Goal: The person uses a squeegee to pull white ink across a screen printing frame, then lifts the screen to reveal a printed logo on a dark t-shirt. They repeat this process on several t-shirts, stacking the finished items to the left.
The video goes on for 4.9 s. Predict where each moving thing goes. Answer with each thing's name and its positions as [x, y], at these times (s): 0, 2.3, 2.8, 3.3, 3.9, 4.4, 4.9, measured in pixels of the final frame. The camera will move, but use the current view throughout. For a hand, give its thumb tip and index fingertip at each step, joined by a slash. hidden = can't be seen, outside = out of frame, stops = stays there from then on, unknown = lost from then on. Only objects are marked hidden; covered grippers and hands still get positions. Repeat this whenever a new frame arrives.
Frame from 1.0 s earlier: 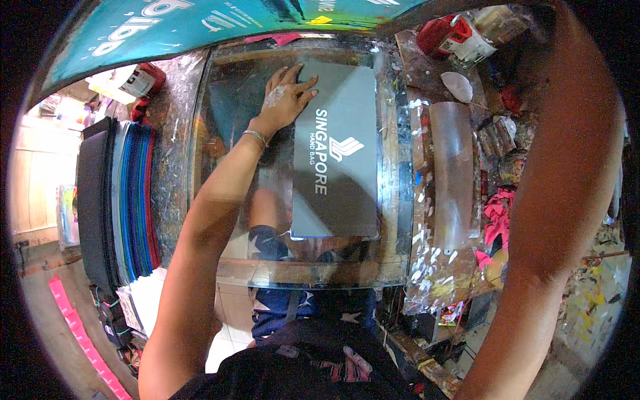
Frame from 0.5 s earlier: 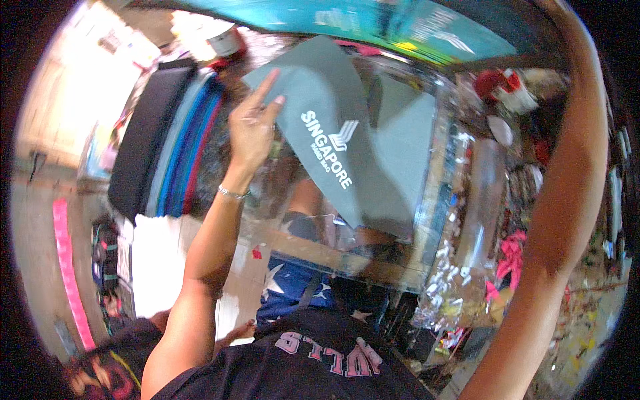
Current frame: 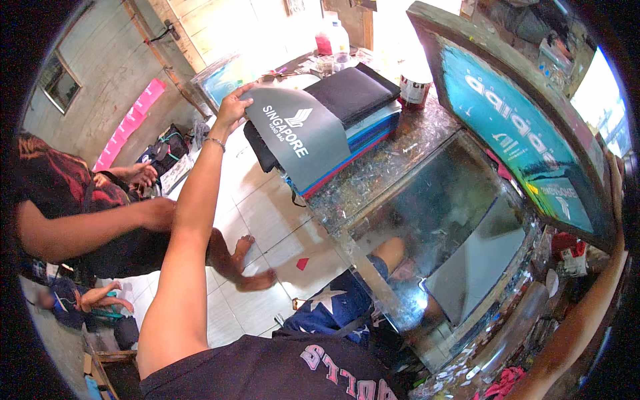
wooden printing screen with teal mesh: [515, 135] hidden hidden hidden [541, 169] [541, 169] [536, 162]

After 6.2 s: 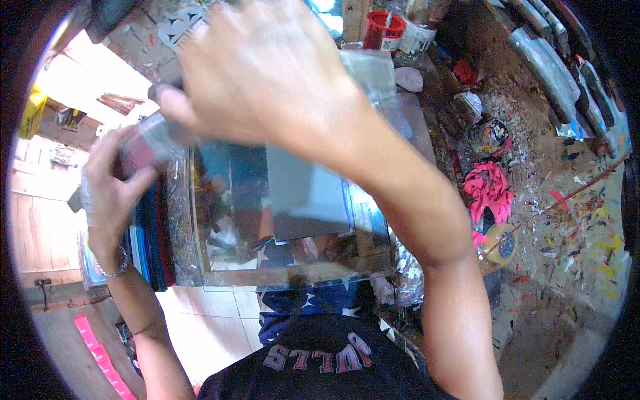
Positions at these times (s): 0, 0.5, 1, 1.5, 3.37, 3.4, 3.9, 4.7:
wooden printing screen with teal mesh: [215, 105] [247, 174] [247, 173] [249, 172] [252, 169] [252, 170] [249, 165] [249, 164]
small wooden squeegee: [170, 97] [297, 185] [303, 221] [287, 101] [287, 100] [288, 100] [306, 200] [296, 150]
left hand: [147, 168]/[130, 130] [266, 254]/[254, 239] [267, 256]/[257, 239] [267, 261]/[258, 244] [268, 261]/[256, 247] [268, 261]/[256, 247] [268, 251]/[257, 238] [271, 253]/[259, 238]
right hand: [181, 107]/[217, 69] [307, 190]/[309, 176] [321, 217]/[316, 211] [304, 100]/[298, 95] [299, 98]/[293, 94] [301, 98]/[295, 94] [324, 197]/[319, 193] [314, 146]/[309, 140]

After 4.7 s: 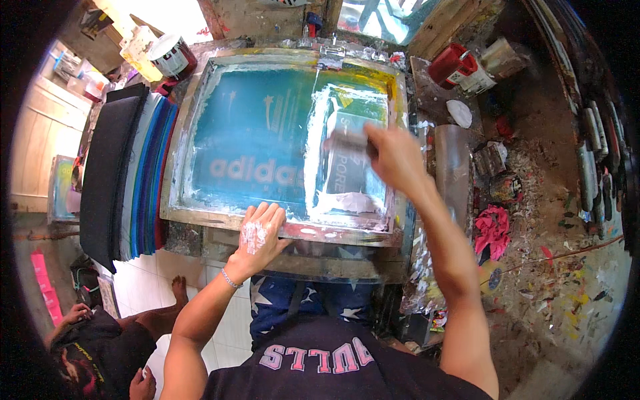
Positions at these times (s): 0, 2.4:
wooden printing screen with teal mesh: [290, 140] [333, 19]
left hand: [286, 241]/[281, 223] [214, 128]/[205, 108]
right hand: [372, 147]/[370, 139] outside

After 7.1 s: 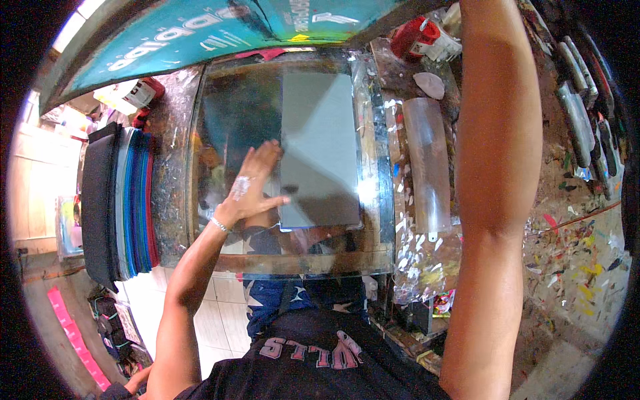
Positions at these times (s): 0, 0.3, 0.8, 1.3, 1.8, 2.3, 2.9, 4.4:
wooden printing screen with teal mesh: hidden [225, 81] [256, 148] [258, 148] [259, 149] [259, 147] [256, 146] [244, 31]
small wooden squeegee: hidden [290, 19] [312, 171] [314, 146] [311, 93] [313, 116] [316, 196] hidden
left hand: [290, 199]/[273, 140] [177, 130]/[147, 74] [260, 236]/[252, 219] [258, 242]/[253, 224] [258, 247]/[252, 228] [259, 243]/[253, 225] [257, 238]/[252, 221] [268, 107]/[270, 93]

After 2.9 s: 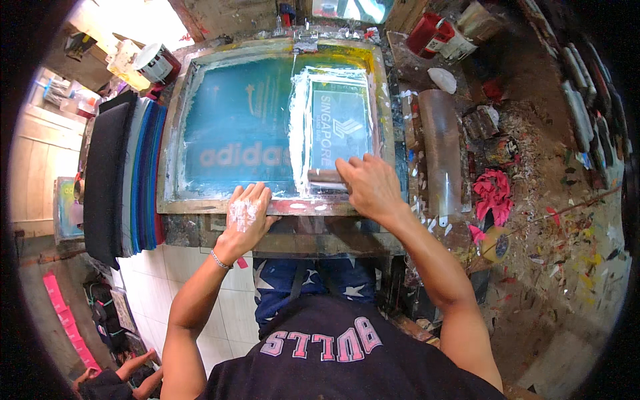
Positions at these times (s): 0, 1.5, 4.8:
wooden printing screen with teal mesh: [275, 125] [288, 6] [291, 22]
left hand: [270, 218]/[266, 200] [289, 88]/[291, 75] [239, 73]/[180, 12]
right hand: [354, 177]/[350, 171] outside outside

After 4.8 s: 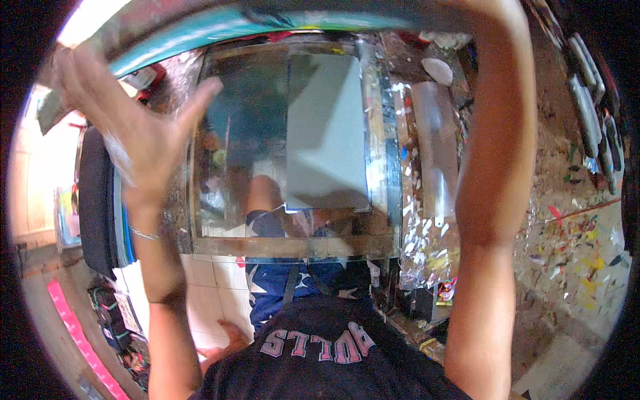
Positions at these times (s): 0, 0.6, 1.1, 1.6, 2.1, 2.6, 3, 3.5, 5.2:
wooden printing screen with teal mesh: [250, 25] [260, 130] [263, 129] [262, 129] [262, 130] [260, 128] [256, 129] [259, 129] [262, 134]
small wooden squeegee: hidden [318, 150] [324, 157] [319, 58] [319, 60] [328, 158] [319, 167] [319, 178] [318, 135]
left hand: [208, 84]/[136, 33] [258, 222]/[253, 204] [256, 227]/[252, 207] [257, 231]/[252, 211] [256, 231]/[252, 213] [258, 224]/[254, 205] [261, 220]/[255, 202] [259, 222]/[254, 203] [260, 229]/[253, 212]
right hand: outside [338, 153]/[339, 142] [345, 162]/[340, 156] [339, 65]/[335, 52] [336, 60]/[331, 51] [348, 159]/[345, 153] [345, 165]/[340, 158] [345, 178]/[338, 169] [338, 133]/[333, 127]

